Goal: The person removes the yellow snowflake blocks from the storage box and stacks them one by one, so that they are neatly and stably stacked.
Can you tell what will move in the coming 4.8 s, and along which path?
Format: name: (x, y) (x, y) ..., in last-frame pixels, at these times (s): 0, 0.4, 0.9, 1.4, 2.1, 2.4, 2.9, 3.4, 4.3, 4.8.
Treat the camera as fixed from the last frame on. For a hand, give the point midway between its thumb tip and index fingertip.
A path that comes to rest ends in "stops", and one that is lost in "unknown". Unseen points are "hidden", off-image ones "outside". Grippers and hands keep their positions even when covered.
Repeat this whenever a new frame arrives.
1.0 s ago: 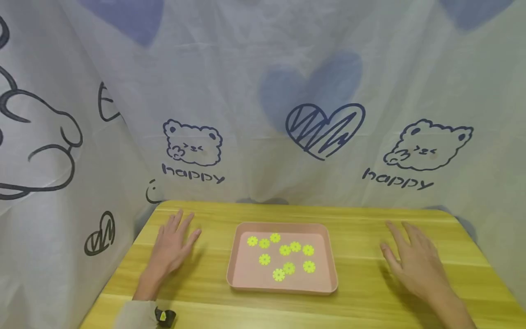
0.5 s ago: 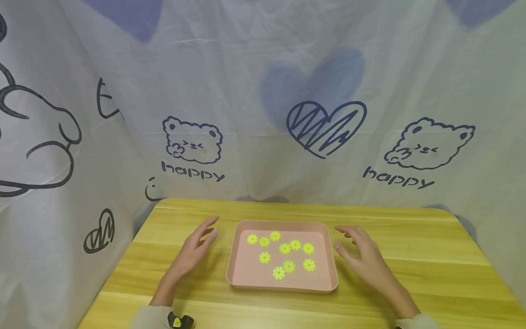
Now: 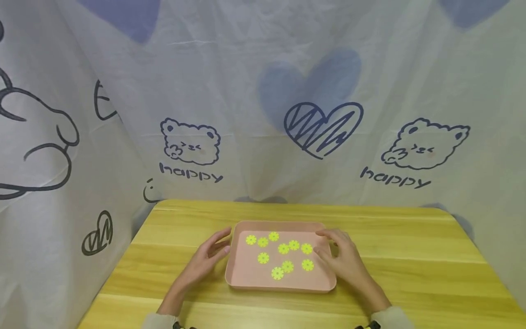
yellow snowflake block: (307, 249) (307, 249) (307, 249) (305, 247) (306, 247) (307, 242) (319, 235) (329, 236) (340, 242) (342, 252)
right hand: (313, 236) (305, 239) (302, 240) (300, 243) (298, 242) (301, 237) (313, 229) (323, 232) (334, 237) (336, 247)

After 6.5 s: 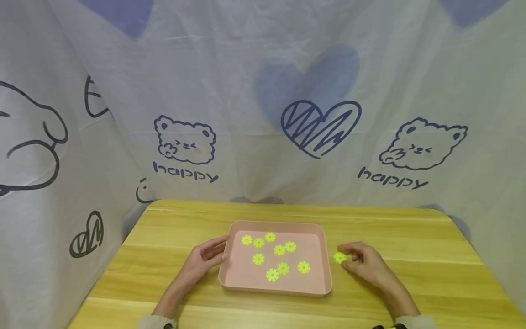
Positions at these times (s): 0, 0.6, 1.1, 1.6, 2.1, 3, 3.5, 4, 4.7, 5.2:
yellow snowflake block: (304, 268) (304, 268) (304, 268) (304, 268) (303, 268) (305, 267) (308, 256) (314, 248) (323, 244) (331, 245)
right hand: (334, 250) (325, 241) (308, 251) (299, 261) (298, 263) (299, 262) (304, 249) (310, 242) (317, 240) (325, 241)

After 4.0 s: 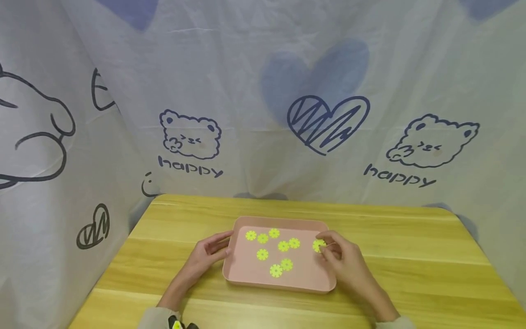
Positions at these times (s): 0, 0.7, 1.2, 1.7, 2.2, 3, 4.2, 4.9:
yellow snowflake block: (319, 246) (328, 242) (336, 243) (347, 248) (347, 250) (345, 254) stops
right hand: (315, 239) (322, 238) (330, 239) (340, 243) (341, 245) (338, 249) stops

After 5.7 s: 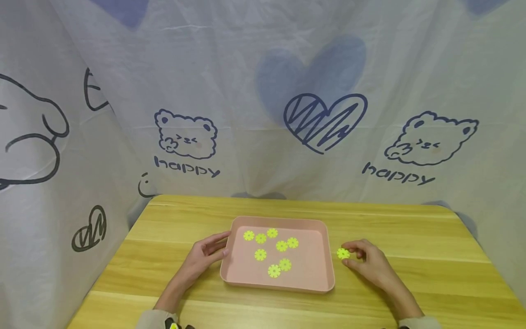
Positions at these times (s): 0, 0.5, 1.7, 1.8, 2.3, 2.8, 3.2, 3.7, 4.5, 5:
yellow snowflake block: (285, 264) (285, 264) (285, 264) (285, 264) (285, 264) (285, 265) (288, 262) (291, 252) (306, 250) (317, 247)
right hand: (336, 249) (340, 243) (291, 249) (288, 251) (282, 258) (282, 260) (284, 256) (287, 246) (300, 246) (312, 244)

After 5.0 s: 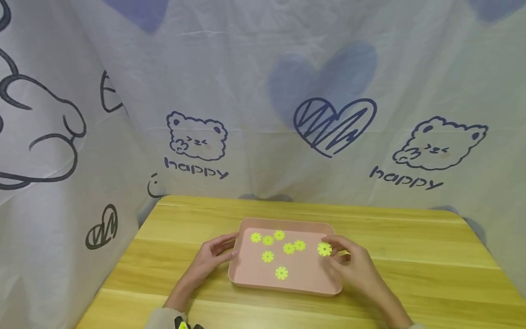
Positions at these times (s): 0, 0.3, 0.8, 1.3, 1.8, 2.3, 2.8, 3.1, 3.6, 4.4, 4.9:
yellow snowflake block: (325, 249) (330, 248) (340, 245) (348, 245) (351, 249) (352, 253) stops
right hand: (320, 246) (323, 244) (333, 242) (341, 241) (344, 244) (344, 248) stops

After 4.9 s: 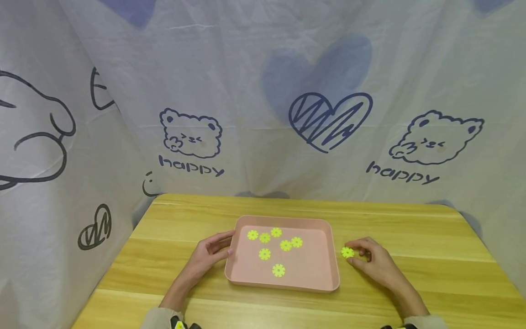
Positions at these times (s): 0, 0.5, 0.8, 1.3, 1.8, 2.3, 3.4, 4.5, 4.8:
right hand: (340, 247) (340, 247) (340, 247) (341, 247) (340, 247) (341, 245) (306, 244) (275, 264) (276, 264)

